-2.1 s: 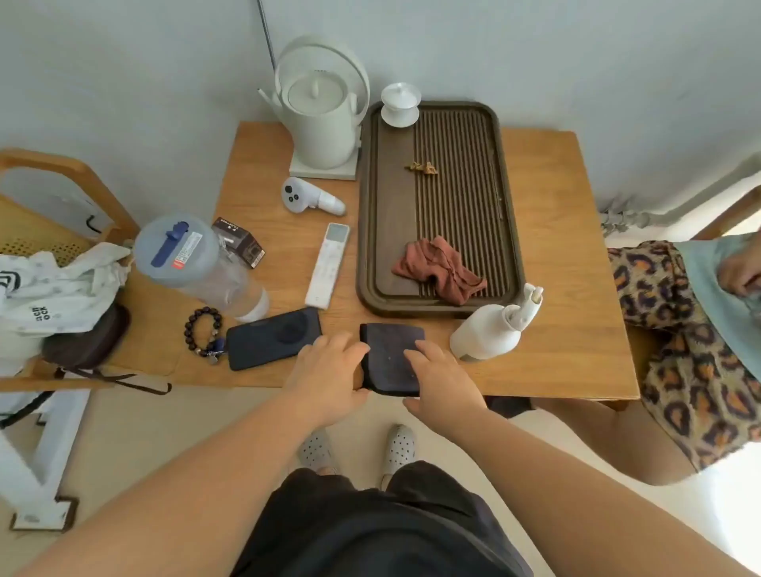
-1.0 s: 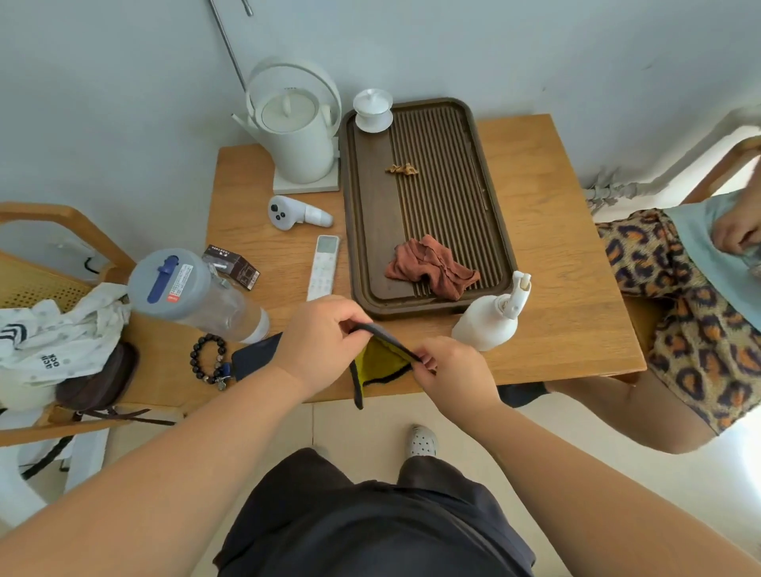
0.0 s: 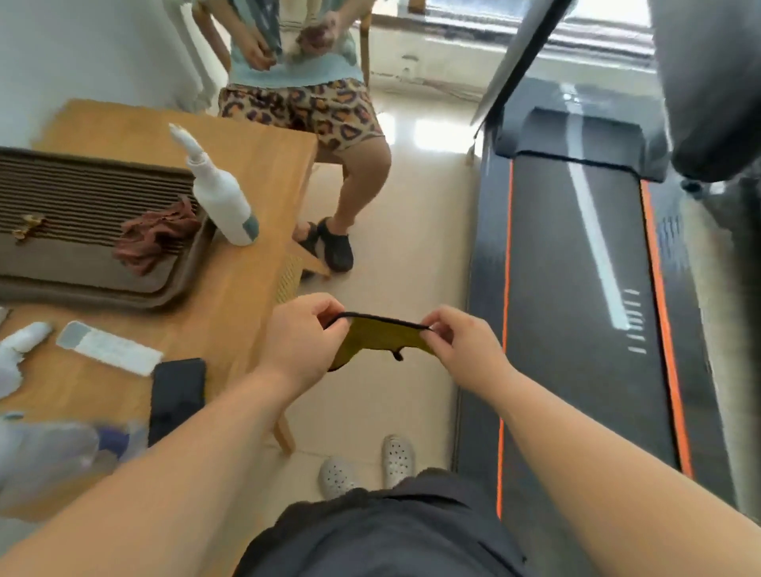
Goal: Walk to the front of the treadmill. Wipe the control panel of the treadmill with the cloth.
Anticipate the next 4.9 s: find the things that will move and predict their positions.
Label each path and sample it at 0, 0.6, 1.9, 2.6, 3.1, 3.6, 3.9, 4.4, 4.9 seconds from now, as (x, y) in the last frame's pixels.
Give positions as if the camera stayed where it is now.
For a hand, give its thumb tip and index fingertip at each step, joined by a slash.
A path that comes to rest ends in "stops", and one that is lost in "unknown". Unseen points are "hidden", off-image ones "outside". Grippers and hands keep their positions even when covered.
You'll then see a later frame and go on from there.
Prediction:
yellow and gray cloth: (378, 335) (546, 419) outside outside outside outside outside outside outside
left hand: (350, 312)/(352, 320) (521, 364)/(522, 370) outside outside outside outside outside outside outside
right hand: (425, 334)/(420, 331) (607, 455)/(598, 452) outside outside outside outside outside outside outside

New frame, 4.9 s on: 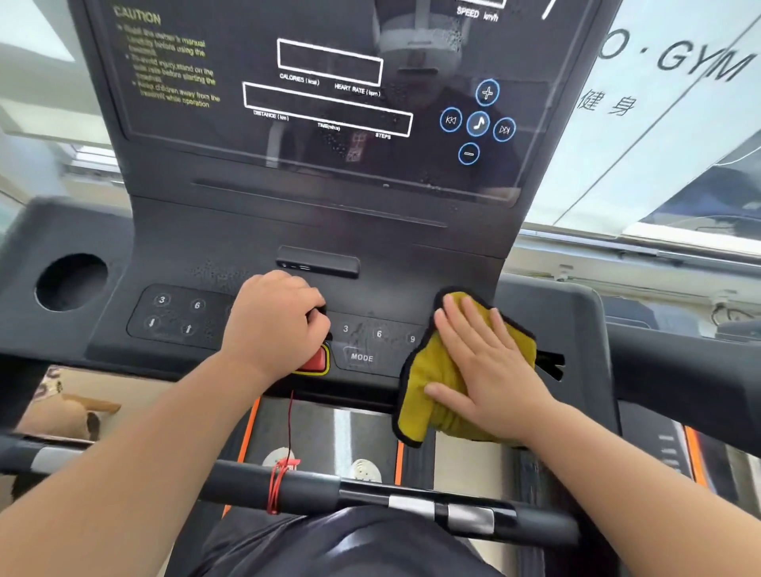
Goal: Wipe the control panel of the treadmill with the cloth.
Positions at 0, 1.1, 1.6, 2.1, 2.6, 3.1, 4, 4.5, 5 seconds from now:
yellow and gray cloth: (466, 369) (426, 357) (453, 358) (454, 372) (411, 356) (416, 361) (286, 353) (264, 358) (229, 349)
left hand: (311, 318)/(310, 324) (308, 323)/(311, 324) (308, 319)/(313, 323) (300, 322)/(312, 322) (290, 334)/(309, 303) (201, 324)/(209, 292) (108, 298)/(144, 259) (87, 287)/(144, 260) (86, 274)/(136, 246)
right hand: (426, 380)/(436, 312) (361, 357)/(375, 285) (411, 333)/(438, 275) (407, 407)/(404, 339) (331, 379)/(348, 303) (352, 333)/(400, 281) (193, 336)/(260, 283) (172, 351)/(254, 297) (112, 368)/(182, 298)

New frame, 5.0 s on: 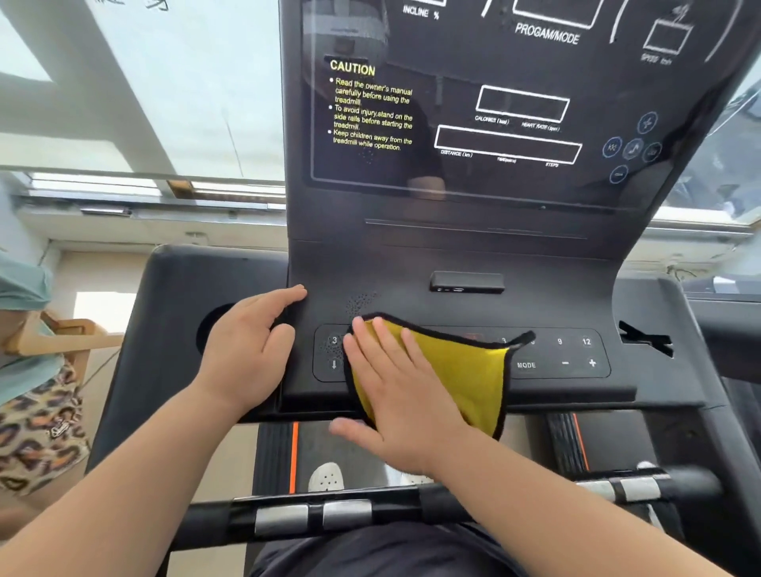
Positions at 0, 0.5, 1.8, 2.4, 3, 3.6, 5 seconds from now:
yellow and gray cloth: (430, 378) (421, 351) (413, 359) (411, 368) (412, 370) (375, 365) (352, 308)
left hand: (278, 326)/(299, 290) (273, 349)/(291, 307) (250, 327)/(258, 328) (255, 320)/(259, 332) (255, 320)/(260, 337) (256, 313)/(263, 329) (244, 317)/(257, 323)
right hand: (332, 416)/(350, 336) (325, 349)/(363, 277) (348, 360)/(367, 295) (354, 376)/(368, 311) (351, 375)/(365, 312) (304, 411)/(313, 314) (292, 354)/(311, 274)

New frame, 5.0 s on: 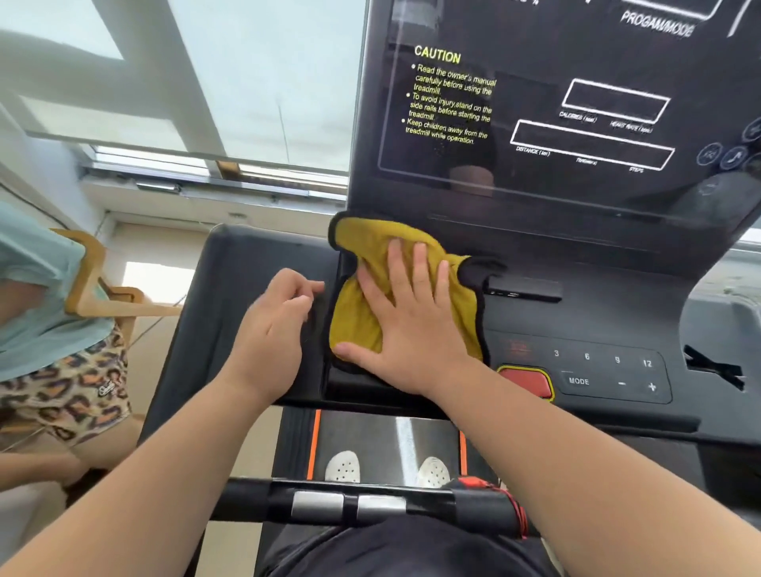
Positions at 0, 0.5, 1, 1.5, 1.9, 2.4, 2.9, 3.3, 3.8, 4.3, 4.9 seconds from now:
yellow and gray cloth: (402, 303) (451, 322) (394, 281) (473, 224) (530, 120) (466, 225) (477, 211) (482, 79) (512, 79) (484, 41) outside
left hand: (300, 302)/(311, 310) (339, 255)/(365, 211) (326, 154)/(352, 143) (362, 94)/(360, 94) (360, 86)/(357, 79) (360, 107)/(355, 90) (350, 107)/(352, 89) (330, 90)/(359, 83) (363, 4)/(362, 13) (367, 23)/(364, 19) (359, 18)/outside
right hand: (339, 344)/(362, 265) (392, 342)/(417, 283) (365, 322)/(346, 258) (417, 264)/(469, 179) (429, 149)/(508, 52) (396, 263)/(410, 193) (416, 245)/(431, 168) (390, 123)/(426, 7) (436, 141)/(458, 38) (418, 83)/outside outside

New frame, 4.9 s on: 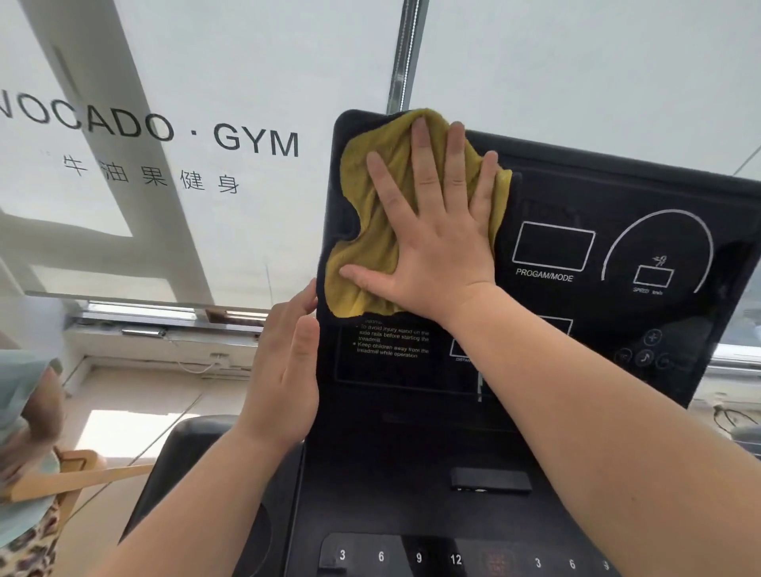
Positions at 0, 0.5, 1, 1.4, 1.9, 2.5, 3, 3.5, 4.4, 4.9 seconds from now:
yellow and gray cloth: (414, 217) (472, 278) (400, 260) (476, 197) (411, 351) (408, 264) (490, 223) (458, 358) (522, 357) (623, 247)
left hand: (303, 309)/(325, 270) (295, 313)/(318, 275) (284, 321)/(322, 281) (280, 321)/(323, 281) (259, 317)/(327, 292) (260, 317)/(322, 294) (342, 347)/(316, 300) (377, 359)/(318, 309) (488, 415)/(447, 360) (514, 431)/(473, 378)
right hand: (345, 260)/(380, 149) (409, 310)/(449, 216) (360, 306)/(353, 215) (422, 246)/(428, 142) (392, 395)/(361, 331) (369, 309)/(367, 220) (435, 269)/(442, 175) (421, 399)/(422, 321) (492, 404)/(488, 334) (568, 294)/(576, 208)

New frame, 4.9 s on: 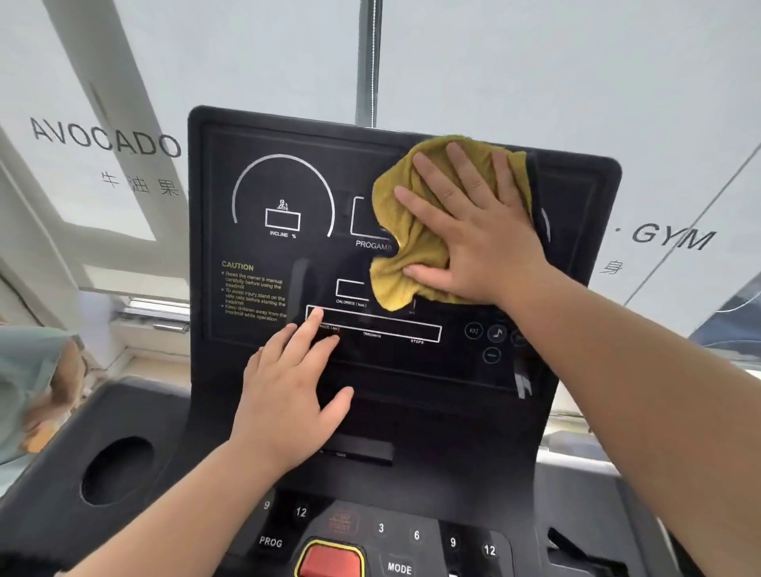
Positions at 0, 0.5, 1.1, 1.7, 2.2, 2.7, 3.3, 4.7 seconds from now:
yellow and gray cloth: (452, 220) (436, 346) (455, 291) (521, 209) (513, 369) (550, 210) (541, 198) (472, 196)
left hand: (348, 390)/(332, 345) (349, 383)/(337, 328) (350, 384)/(335, 329) (426, 376)/(410, 312) (423, 375)/(411, 317) (465, 299)/(446, 230) (457, 198)/(429, 139) (326, 192)/(300, 144)
right hand: (406, 266)/(403, 184) (402, 385)/(393, 320) (407, 321)/(425, 246) (463, 244)/(479, 162) (469, 393)/(495, 328) (487, 225)/(541, 141) (472, 195)/(519, 135) (396, 211)/(436, 132)

